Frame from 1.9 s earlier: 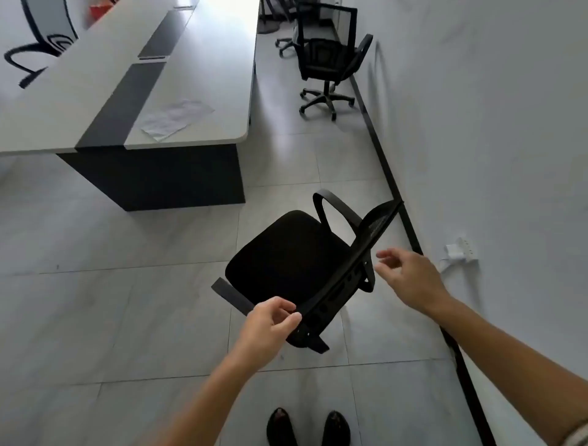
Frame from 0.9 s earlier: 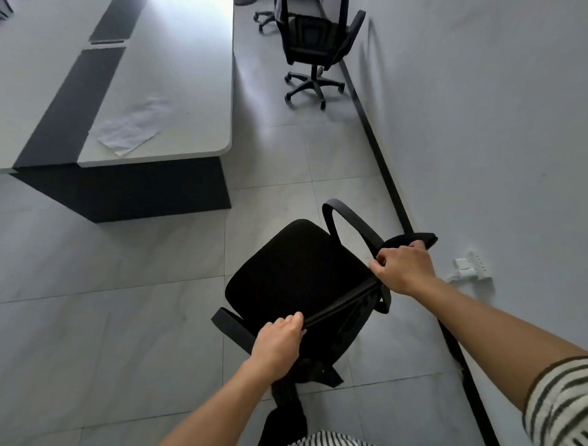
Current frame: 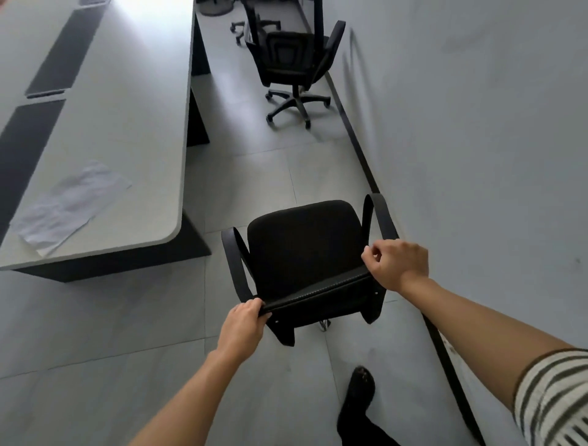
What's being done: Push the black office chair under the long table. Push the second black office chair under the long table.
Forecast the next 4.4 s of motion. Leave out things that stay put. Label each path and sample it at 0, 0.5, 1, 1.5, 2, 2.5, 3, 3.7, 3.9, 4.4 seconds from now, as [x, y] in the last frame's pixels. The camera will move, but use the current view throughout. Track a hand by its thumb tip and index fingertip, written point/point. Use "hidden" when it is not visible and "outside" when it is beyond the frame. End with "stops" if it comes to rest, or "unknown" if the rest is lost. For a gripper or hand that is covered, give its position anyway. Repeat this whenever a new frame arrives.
black office chair: [311, 267] [304, 197] [282, 156] [256, 143] [232, 145] [221, 147] [220, 153] [220, 166] [218, 158] [200, 170]
left hand: [268, 309]/[265, 315] [285, 207]/[279, 215] [281, 147]/[276, 158] [276, 109]/[272, 125] [230, 90]/[229, 111] [208, 83]/[209, 107] [219, 64]/[219, 94] [194, 85]/[190, 99] [195, 59]/[192, 67] [249, 14]/[248, 18]
right hand: [369, 244]/[380, 262] [347, 140]/[359, 154] [315, 79]/[327, 89] [274, 47]/[285, 53] [229, 37]/[240, 44] [197, 40]/[208, 43] [192, 37]/[200, 41] [180, 37]/[189, 46] [189, 32]/[188, 36] [290, 17]/[290, 20]

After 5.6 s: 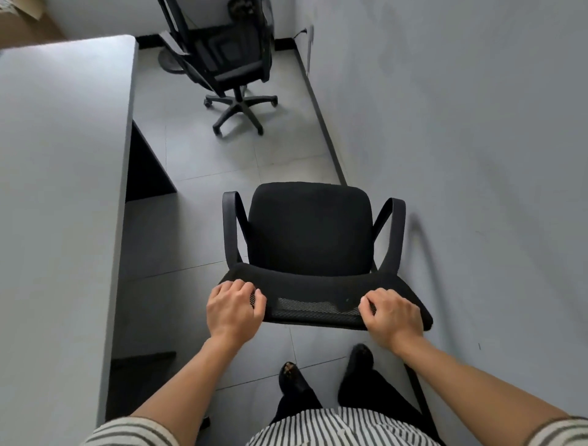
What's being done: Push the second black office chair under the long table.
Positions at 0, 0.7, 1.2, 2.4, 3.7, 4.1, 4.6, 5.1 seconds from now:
black office chair: [312, 253] [295, 56] [253, 7] [233, 56] [93, 110] [90, 111] [101, 100] [134, 99]
left hand: [258, 291]/[254, 301] [262, 175]/[261, 188] [249, 142]/[253, 155] [258, 150]/[275, 160] [143, 209]/[161, 216] [147, 209]/[164, 214] [139, 195]/[155, 203] [143, 147]/[144, 155]
right hand: [365, 298]/[369, 310] [342, 156]/[346, 167] [311, 107]/[315, 117] [244, 94]/[250, 102] [149, 137]/[159, 140] [154, 139]/[161, 140] [147, 121]/[160, 125] [168, 93]/[168, 99]

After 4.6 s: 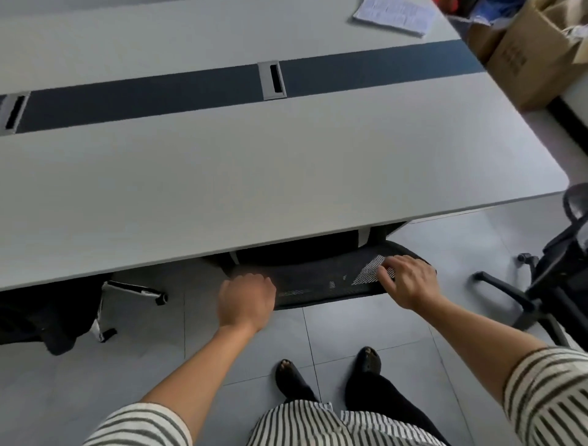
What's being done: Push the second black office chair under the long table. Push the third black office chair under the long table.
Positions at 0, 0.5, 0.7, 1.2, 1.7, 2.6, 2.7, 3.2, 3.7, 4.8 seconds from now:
black office chair: [317, 271] [320, 266] [537, 80] stops
black office chair: [560, 280] [560, 280] [560, 280] [560, 280] [560, 280] outside outside outside outside [538, 112]
left hand: [266, 282]/[259, 301] [322, 283]/[316, 281] [437, 327]/[432, 323] outside/[576, 315] outside outside outside outside outside outside
right hand: [381, 265]/[389, 274] [430, 293]/[426, 289] [528, 347]/[521, 348] outside outside outside outside outside outside outside

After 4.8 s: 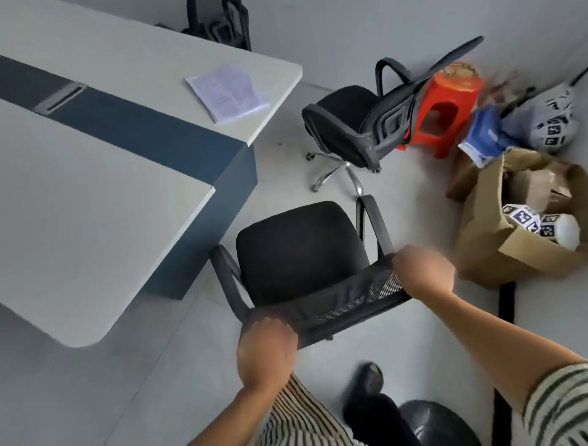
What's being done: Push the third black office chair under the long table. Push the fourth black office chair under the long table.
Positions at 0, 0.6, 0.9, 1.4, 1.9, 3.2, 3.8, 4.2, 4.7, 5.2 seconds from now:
black office chair: [308, 271] [274, 229] [266, 224] [259, 214] [259, 215] [269, 187] stops
black office chair: [367, 120] [367, 120] [367, 120] [367, 120] [367, 120] [367, 120] [374, 132] [361, 117] [335, 96] [322, 83]
left hand: [288, 326]/[284, 341] [300, 237]/[305, 253] [289, 221]/[295, 236] [265, 203]/[271, 217] [278, 189]/[281, 202] [422, 67]/[425, 68] [439, 57]/[430, 74] [423, 46]/[418, 59] [385, 19]/[383, 31] [373, 3]/[374, 11]
right hand: [397, 257]/[399, 260] [340, 152]/[343, 157] [322, 140]/[324, 145] [306, 128]/[309, 135] [299, 121]/[304, 127] [472, 97]/[469, 95] [461, 40]/[457, 49] [446, 25]/[444, 35] [403, 0]/[404, 11] outside

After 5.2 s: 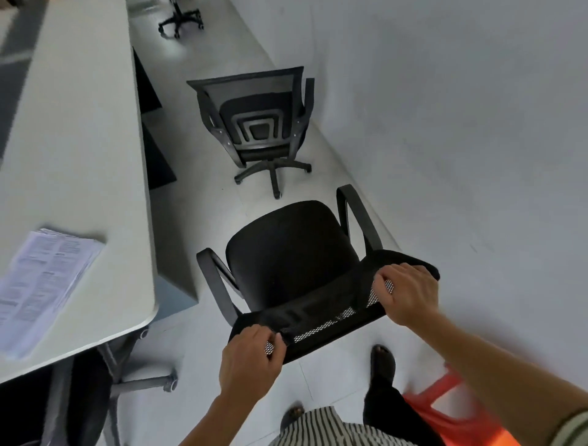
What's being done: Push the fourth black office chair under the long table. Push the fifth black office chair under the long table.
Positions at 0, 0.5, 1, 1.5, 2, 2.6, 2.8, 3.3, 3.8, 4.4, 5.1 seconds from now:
black office chair: [299, 276] [308, 233] [310, 190] [306, 159] [291, 160] [246, 166] [232, 170] [195, 177] [175, 178] [173, 177] [161, 132]
left hand: [278, 336]/[271, 349] [300, 254]/[295, 270] [293, 183]/[289, 193] [294, 131]/[289, 140] [313, 129]/[308, 143] [274, 119]/[275, 127] [263, 112]/[266, 119] [213, 109]/[220, 116] [167, 118]/[176, 129] [148, 121]/[158, 129] [192, 50]/[193, 53]
right hand: [379, 274]/[383, 285] [384, 199]/[392, 211] [364, 143]/[371, 154] [358, 97]/[365, 109] [342, 83]/[351, 89] [278, 69]/[285, 76] [255, 67]/[262, 73] [194, 72]/[204, 76] [154, 79]/[166, 84] [139, 81]/[150, 88] [230, 29]/[229, 33]

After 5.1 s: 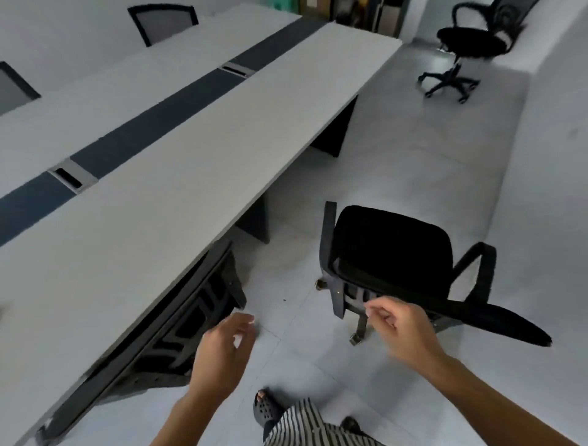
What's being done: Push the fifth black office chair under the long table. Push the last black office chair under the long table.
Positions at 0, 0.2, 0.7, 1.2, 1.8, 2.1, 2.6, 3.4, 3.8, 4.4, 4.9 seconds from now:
black office chair: [397, 267] [424, 266] [438, 234] [441, 170] [447, 122] [429, 106] [407, 88] [388, 73] [370, 76] [380, 71] [400, 61]
left hand: [251, 325]/[255, 322] [339, 310]/[339, 305] [391, 255]/[376, 265] [401, 203]/[392, 213] [414, 163]/[413, 171] [415, 151]/[414, 156] [412, 130]/[412, 134] [389, 103]/[393, 111] [357, 108]/[360, 116] [360, 103]/[361, 109] [429, 74]/[432, 76]
right hand: [368, 311]/[365, 309] [451, 313]/[449, 307] [480, 293]/[481, 311] [483, 213]/[483, 229] [473, 156]/[476, 164] [460, 132]/[461, 137] [435, 99]/[439, 102] [387, 76]/[389, 80] [373, 84]/[376, 89] [388, 79]/[388, 81] [502, 67]/[499, 71]

